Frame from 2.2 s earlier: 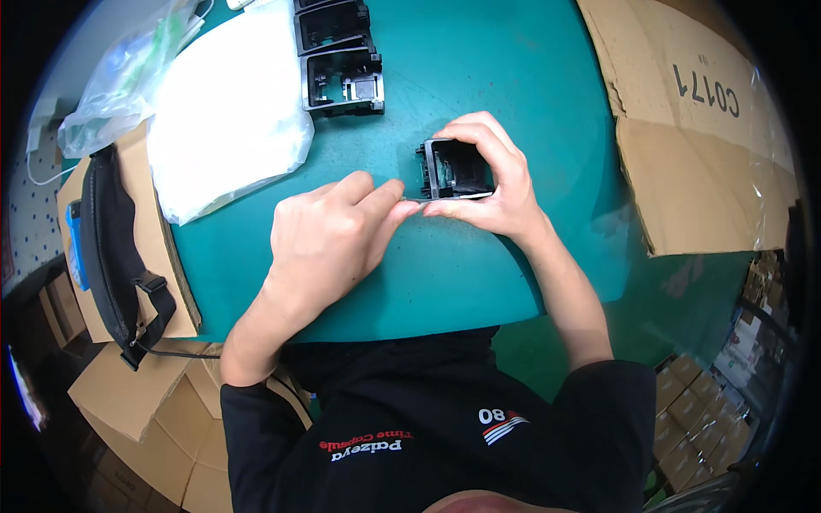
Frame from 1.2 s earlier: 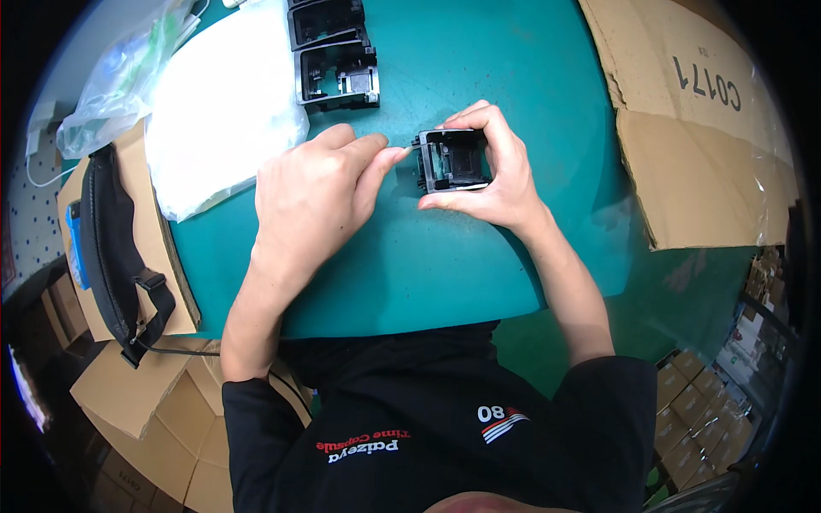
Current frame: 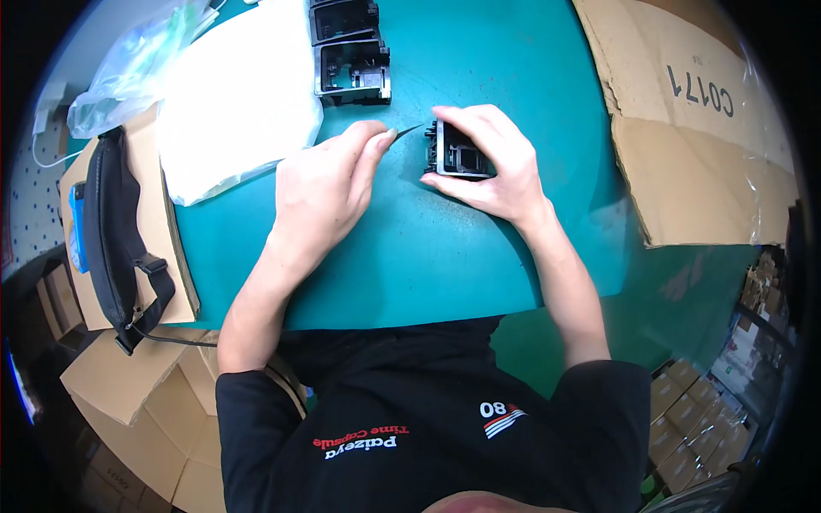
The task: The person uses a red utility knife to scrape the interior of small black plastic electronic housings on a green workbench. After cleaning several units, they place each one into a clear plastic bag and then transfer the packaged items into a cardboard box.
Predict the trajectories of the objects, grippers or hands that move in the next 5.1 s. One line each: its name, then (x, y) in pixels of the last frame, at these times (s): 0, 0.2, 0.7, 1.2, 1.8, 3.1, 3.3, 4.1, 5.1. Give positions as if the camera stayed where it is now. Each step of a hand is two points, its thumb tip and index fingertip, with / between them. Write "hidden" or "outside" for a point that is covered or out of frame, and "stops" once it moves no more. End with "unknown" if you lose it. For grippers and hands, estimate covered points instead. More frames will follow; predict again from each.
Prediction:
black plastic housing: (459, 149) (465, 159) (456, 197) (457, 204) (469, 178) (458, 181) (460, 181) (477, 164) (464, 170)
red utility knife: (399, 133) (405, 143) (428, 158) (432, 169) (410, 180) (280, 231) (280, 221) (435, 192) (430, 193)
left hand: (387, 139)/(380, 135) (399, 153)/(401, 140) (404, 166)/(417, 148) (407, 177)/(420, 158) (406, 184)/(406, 163) (403, 196)/(392, 190) (388, 184)/(385, 175) (424, 199)/(430, 166) (435, 203)/(417, 181)
right hand: (429, 177)/(439, 113) (460, 196)/(464, 110) (483, 242)/(440, 135) (496, 253)/(439, 142) (484, 259)/(476, 132) (437, 236)/(434, 165) (432, 232)/(429, 166) (536, 116)/(444, 127) (516, 117)/(427, 137)

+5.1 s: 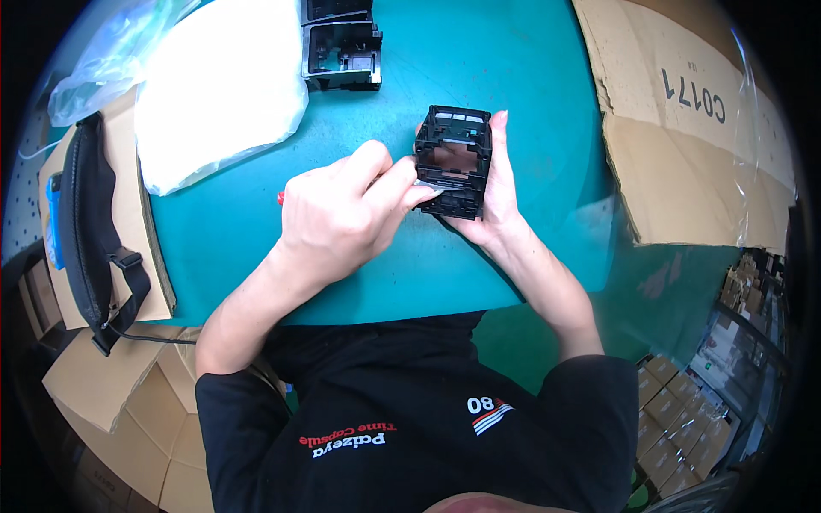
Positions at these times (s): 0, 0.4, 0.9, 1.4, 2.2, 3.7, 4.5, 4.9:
black plastic housing: (453, 162) (466, 127) (457, 176) (448, 192) (447, 191) (437, 75) stops
red utility knife: (418, 183) (392, 167) (359, 198) (374, 223) (366, 220) (344, 198) stops
clear plastic bag: hidden hidden hidden hidden hidden hidden (366, 193) (401, 118)
left hand: (424, 194)/(407, 170) (412, 186)/(399, 136) (415, 218)/(409, 130) (388, 229)/(417, 190) (381, 226)/(406, 182) (262, 79)/(246, 69) (360, 168)/(347, 145) (348, 144)/(352, 105)
right hand: (511, 109)/(417, 126) (481, 140)/(454, 88) (433, 212)/(502, 106) (431, 225)/(470, 135) (430, 219)/(464, 136) (445, 103)/(479, 26) (357, 223)/(367, 105) (472, 87)/(459, 85)

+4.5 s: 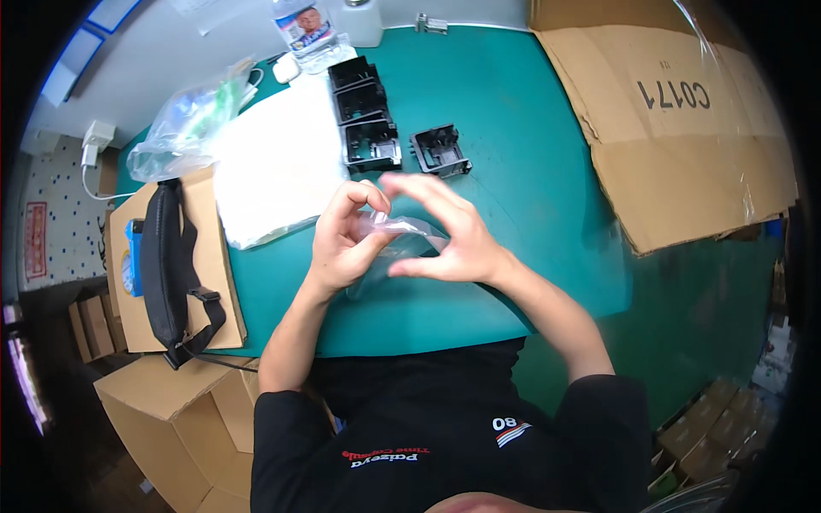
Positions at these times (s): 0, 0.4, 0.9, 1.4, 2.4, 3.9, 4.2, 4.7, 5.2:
black plastic housing: (440, 151) (440, 151) (440, 151) (440, 151) (440, 151) (444, 182) (419, 162) (420, 160) (472, 143)
clear plastic bag: (395, 244) (415, 188) (341, 204) (415, 166) (455, 156) (441, 132) (428, 148) (428, 150) (458, 137)
left hand: (391, 227)/(379, 211) (380, 210)/(381, 182) (348, 188)/(334, 197) (411, 189)/(375, 208) (429, 179)/(408, 132) (435, 216)/(421, 175) (425, 204)/(393, 173) (437, 197)/(388, 169) (441, 204)/(426, 201)
right hand: (391, 265)/(387, 182) (460, 156)/(452, 157) (415, 222)/(436, 189) (467, 159)/(477, 154) (492, 160)/(475, 115) (480, 150)/(485, 122) (440, 203)/(449, 197) (415, 230)/(431, 177) (483, 146)/(493, 166)

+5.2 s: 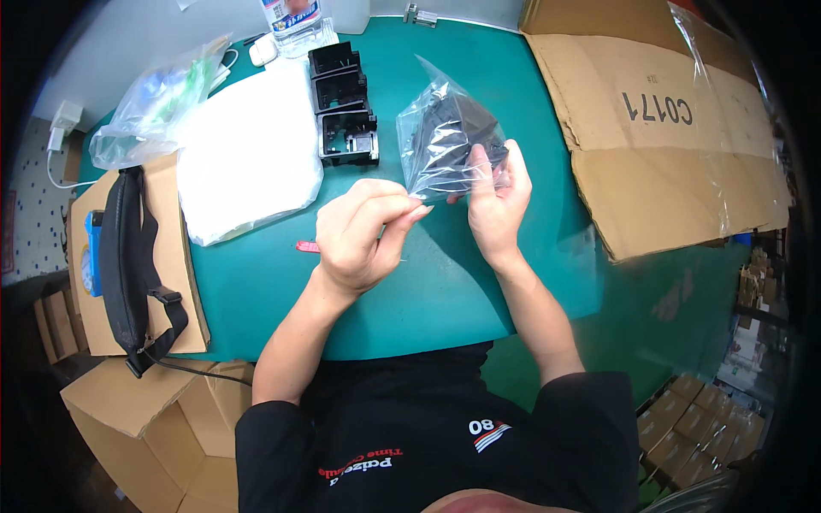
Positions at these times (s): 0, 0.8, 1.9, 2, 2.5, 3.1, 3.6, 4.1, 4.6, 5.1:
black plastic housing: (459, 141) (400, 151) (514, 118) (506, 117) stops
clear plastic bag: (446, 135) (402, 144) (522, 115) (515, 115) stops
clear plastic bag: hidden hidden hidden hidden (333, 232) (399, 179) (390, 217) (410, 198) (401, 188) (433, 161)
left hand: (424, 204)/(410, 201) (367, 161)/(355, 135) (280, 159)/(267, 153) (279, 157)/(265, 153) (363, 199)/(355, 185) (354, 172)/(359, 170) (408, 203)/(384, 204) (382, 193)/(369, 204) (362, 185)/(356, 165) (358, 169)/(351, 161)
right hand: (471, 145)/(479, 167) (412, 216)/(439, 193) (547, 122)/(571, 106) (559, 120)/(596, 109) (384, 250)/(419, 144) (439, 156)/(435, 160) (373, 236)/(392, 212) (423, 185)/(431, 164) (440, 172)/(434, 137) (464, 157)/(447, 124)

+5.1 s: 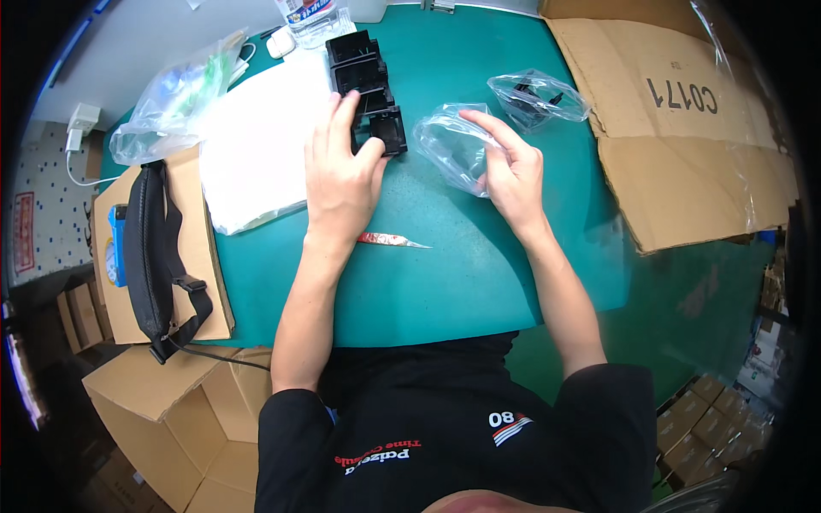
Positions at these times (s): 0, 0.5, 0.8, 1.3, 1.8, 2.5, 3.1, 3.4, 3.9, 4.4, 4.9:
black plastic housing: (380, 132) (454, 179) (442, 181) (412, 157) (409, 148) (445, 138) (435, 158) (453, 148) (519, 140) stops
clear plastic bag: (455, 147) (453, 131) (450, 129) (420, 127) (411, 134) (442, 141) (435, 159) (458, 151) (527, 139) stops
clear plastic bag: hidden hidden hidden hidden hidden hidden hidden hidden hidden (323, 172) (428, 164)
left hand: (381, 157)/(372, 149) (428, 202)/(430, 152) (424, 208)/(426, 158) (428, 184)/(382, 146) (426, 170)/(379, 142) (417, 176)/(398, 136) (413, 173)/(410, 135) (395, 156)/(392, 135) (293, 146)/(287, 134) (314, 155)/(311, 148) (408, 175)/(397, 152)
right hand: (487, 144)/(468, 110) (482, 129)/(447, 124) (464, 145)/(456, 113) (450, 167)/(459, 153) (422, 210)/(430, 203) (457, 157)/(480, 182) (486, 169)/(452, 129) (514, 153)/(483, 125) (574, 143)/(590, 105) (423, 211)/(434, 178) (427, 168)/(438, 170)

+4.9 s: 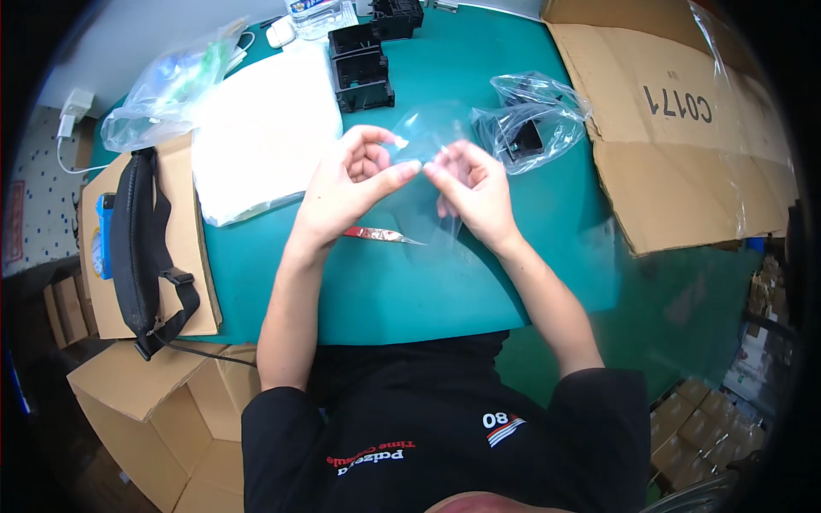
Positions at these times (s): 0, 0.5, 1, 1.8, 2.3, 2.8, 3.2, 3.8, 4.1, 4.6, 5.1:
black plastic housing: (363, 81) (363, 81) (363, 81) (363, 81) (363, 81) (363, 81) (374, 96) (464, 185) (418, 173) (427, 198) (416, 161)
clear plastic bag: (426, 160) (420, 147) (406, 201) (425, 179) (419, 183) (411, 187) (425, 165) (426, 128) (431, 127) (440, 143) (422, 119)
left hand: (407, 171)/(396, 147) (373, 150)/(375, 142) (430, 181)/(406, 181) (409, 183)/(403, 154) (390, 180)/(386, 161) (359, 119)/(348, 68) (366, 127)/(355, 95) (424, 211)/(434, 164) (399, 204)/(403, 158) (410, 223)/(414, 178) (405, 190)/(394, 154)
right hand: (425, 165)/(435, 167) (454, 138)/(461, 146) (402, 212)/(418, 207) (433, 176)/(445, 173) (447, 174)/(439, 129) (447, 185)/(417, 153) (446, 152)/(437, 139) (449, 168)/(445, 133) (466, 135)/(440, 126) (452, 150)/(447, 141) (450, 160)/(454, 122)

